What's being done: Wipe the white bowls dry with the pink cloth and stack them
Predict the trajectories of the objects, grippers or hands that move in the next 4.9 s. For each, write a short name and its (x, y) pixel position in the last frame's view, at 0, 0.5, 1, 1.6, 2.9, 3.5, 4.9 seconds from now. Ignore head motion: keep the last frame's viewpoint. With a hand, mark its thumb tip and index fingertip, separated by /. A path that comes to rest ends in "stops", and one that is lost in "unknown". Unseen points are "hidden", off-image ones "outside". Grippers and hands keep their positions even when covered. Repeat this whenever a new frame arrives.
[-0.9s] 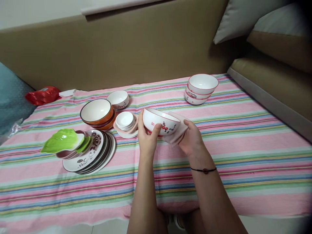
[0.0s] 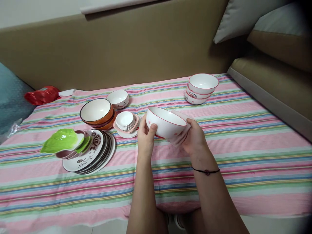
white bowl with red rim and floral print: (166, 124) (168, 120) (171, 125) (166, 117) (172, 120) (173, 122) (168, 118)
left hand: (155, 123)/(153, 111) (146, 120)/(150, 111) (155, 125)/(159, 111) (151, 122)/(150, 109) (158, 123)/(154, 112) (162, 124)/(155, 111) (175, 133)/(152, 107)
right hand: (185, 119)/(176, 114) (191, 119)/(183, 116) (188, 119)/(179, 116) (190, 119)/(181, 114) (193, 118)/(186, 115) (186, 120)/(181, 118) (191, 119)/(183, 116)

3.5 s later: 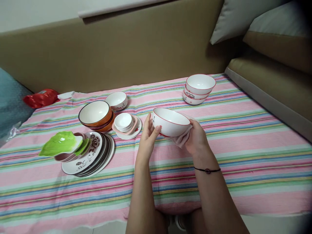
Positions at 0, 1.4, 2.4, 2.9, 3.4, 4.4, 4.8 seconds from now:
pale pink cloth: (184, 137) (182, 132) (184, 133) (184, 134) (188, 133) (190, 133) (184, 138)
left hand: (160, 125)/(153, 112) (173, 134)/(150, 108) (162, 130)/(150, 109) (153, 125)/(152, 113) (168, 140)/(148, 109) (157, 126)/(149, 109) (154, 124)/(156, 111)
right hand: (184, 120)/(179, 119) (189, 120)/(181, 117) (189, 119)/(181, 116) (190, 120)/(183, 117) (191, 118)/(185, 117) (194, 119)/(187, 117) (185, 120)/(177, 118)

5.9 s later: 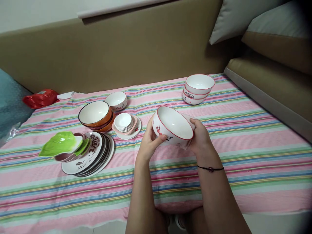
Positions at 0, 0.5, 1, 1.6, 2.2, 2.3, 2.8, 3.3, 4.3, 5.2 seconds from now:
white bowl with red rim and floral print: (173, 125) (167, 118) (168, 119) (167, 118) (165, 126) (161, 127) (155, 127) (159, 128) hidden (165, 131)
pale pink cloth: (189, 133) (183, 132) (186, 131) (184, 132) (187, 122) (183, 121) (177, 131) (178, 112) (159, 116) (177, 122)
left hand: (167, 134)/(160, 113) (174, 134)/(148, 109) (159, 128)/(150, 110) (173, 134)/(149, 110) (148, 121)/(153, 115) (144, 123)/(146, 116) (137, 124)/(139, 116) (139, 125)/(145, 117) unknown
right hand: (189, 119)/(180, 117) (189, 118)/(180, 114) (192, 117)/(183, 114) (189, 117)/(182, 115) (177, 122)/(176, 122) (174, 120)/(174, 124) (177, 115)/(169, 119) (183, 112)/(172, 108) (158, 128)/(152, 108) (184, 122)/(177, 118)

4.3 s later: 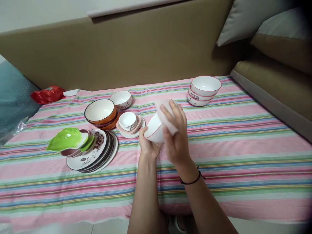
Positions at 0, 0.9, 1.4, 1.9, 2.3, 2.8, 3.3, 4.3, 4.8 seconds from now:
white bowl with red rim and floral print: hidden (170, 131) (165, 129) (168, 130) (170, 125) (161, 123) (167, 128) stops
pale pink cloth: (167, 116) (182, 123) (185, 123) (189, 119) (193, 115) (180, 112) (189, 112) (187, 110) (184, 113)
right hand: (165, 128)/(160, 107) (188, 123)/(182, 119) (191, 118)/(180, 115) unknown

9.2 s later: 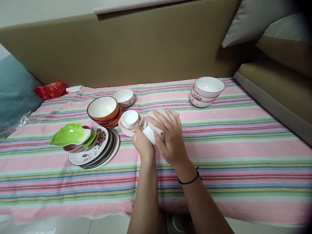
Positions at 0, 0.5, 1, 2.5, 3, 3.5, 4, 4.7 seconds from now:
white bowl with red rim and floral print: (155, 132) (159, 128) (175, 131) (157, 127) (169, 125) (173, 132) (168, 131) (178, 128)
pale pink cloth: (162, 120) (184, 117) (180, 145) (176, 116) (188, 122) (192, 114) (187, 112) (203, 120)
left hand: (138, 124)/(146, 126) (141, 121)/(149, 118) (152, 119)/(162, 121) (140, 123)/(144, 117) (145, 119)/(151, 122) (149, 120)/(158, 122) (152, 128)/(152, 118) (147, 117)/(160, 117)
right hand: (155, 133)/(147, 119) (188, 116)/(171, 107) (185, 123)/(181, 125) (180, 117)/(170, 104) (192, 118)/(181, 110) (199, 115)/(188, 111) (195, 110)/(177, 106) (189, 119)/(190, 115)

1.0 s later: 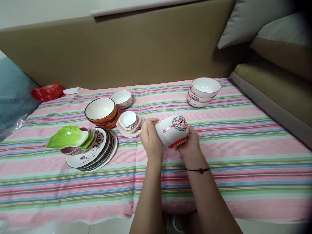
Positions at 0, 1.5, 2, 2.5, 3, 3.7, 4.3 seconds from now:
white bowl with red rim and floral print: (173, 131) (155, 128) (167, 126) (171, 133) (166, 132) (175, 129) (168, 129)
pale pink cloth: (178, 146) (174, 117) (185, 122) (189, 115) (184, 113) (200, 121) (189, 119)
left hand: (150, 120)/(160, 122) (138, 124)/(142, 118) (143, 120)/(149, 123) (147, 121)/(156, 123) (150, 129)/(150, 119) (145, 118)/(158, 118) (153, 128)/(155, 114)
right hand: (183, 124)/(179, 126) (176, 118)/(168, 105) (189, 119)/(179, 111) (196, 116)/(185, 111) (191, 110)/(174, 107) (187, 120)/(187, 116) (173, 124)/(172, 109)

